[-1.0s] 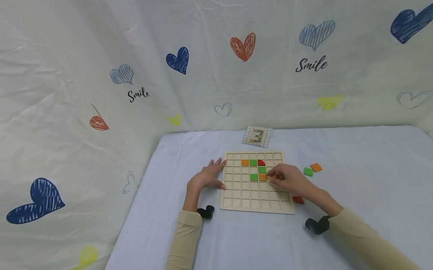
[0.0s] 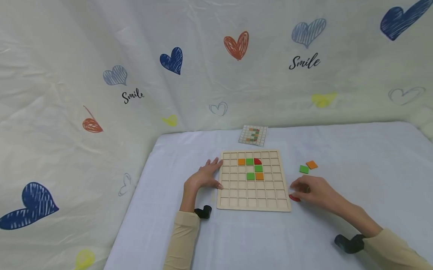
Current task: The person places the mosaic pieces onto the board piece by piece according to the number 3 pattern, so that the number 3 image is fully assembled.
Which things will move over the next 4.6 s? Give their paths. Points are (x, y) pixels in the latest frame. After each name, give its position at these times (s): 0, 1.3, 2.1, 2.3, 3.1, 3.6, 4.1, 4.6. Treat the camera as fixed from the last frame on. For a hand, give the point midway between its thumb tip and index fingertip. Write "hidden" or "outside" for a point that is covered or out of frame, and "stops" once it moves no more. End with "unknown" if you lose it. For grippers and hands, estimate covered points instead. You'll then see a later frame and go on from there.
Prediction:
green square tile: hidden hidden (302, 186) (303, 185) (284, 182) (273, 183) (264, 184) (259, 184)
right hand: (298, 194) (303, 196) (308, 189) (308, 187) (292, 184) (281, 185) (270, 185) (267, 185)

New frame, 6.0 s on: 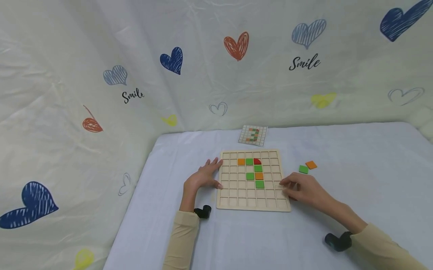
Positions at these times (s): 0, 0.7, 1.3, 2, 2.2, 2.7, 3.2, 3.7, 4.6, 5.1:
red quarter-circle tile: (294, 197) (294, 197) (294, 194) (288, 189) (283, 189) (269, 191) (262, 193) stops
right hand: (289, 189) (297, 197) (298, 198) (294, 192) (288, 192) (276, 192) (268, 194) (266, 194) (271, 191) (290, 182)

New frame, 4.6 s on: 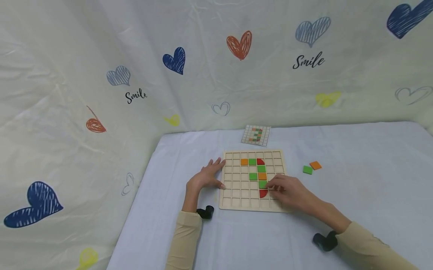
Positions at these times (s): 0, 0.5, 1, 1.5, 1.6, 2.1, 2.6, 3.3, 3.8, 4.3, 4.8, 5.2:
green square tile: (308, 170) (308, 170) (307, 170) (307, 169) (307, 170) (304, 170) (297, 171) (283, 174) (273, 180) (262, 189) (254, 192) (254, 193)
right hand: (274, 192) (294, 182) (309, 174) (313, 172) (313, 172) (311, 170) (306, 172) (291, 176) (282, 183) (270, 190) (261, 194) (261, 195)

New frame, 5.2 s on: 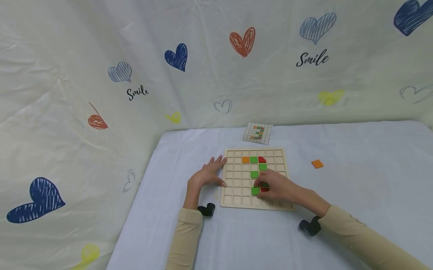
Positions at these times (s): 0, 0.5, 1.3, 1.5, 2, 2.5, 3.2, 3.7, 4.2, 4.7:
orange square tile: (317, 164) (317, 164) (317, 164) (317, 164) hidden hidden hidden hidden (296, 175) (288, 177)
right hand: (262, 194) (266, 192) (290, 180) (297, 178) (314, 164) (317, 162) (325, 170) (317, 172) (300, 174) (295, 176)

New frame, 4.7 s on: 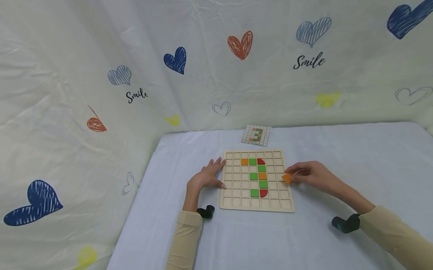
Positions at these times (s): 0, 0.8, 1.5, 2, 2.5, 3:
orange square tile: (287, 178) (271, 182) (254, 190) (247, 192) stops
right hand: (293, 177) (278, 183) (262, 192) (254, 194) stops

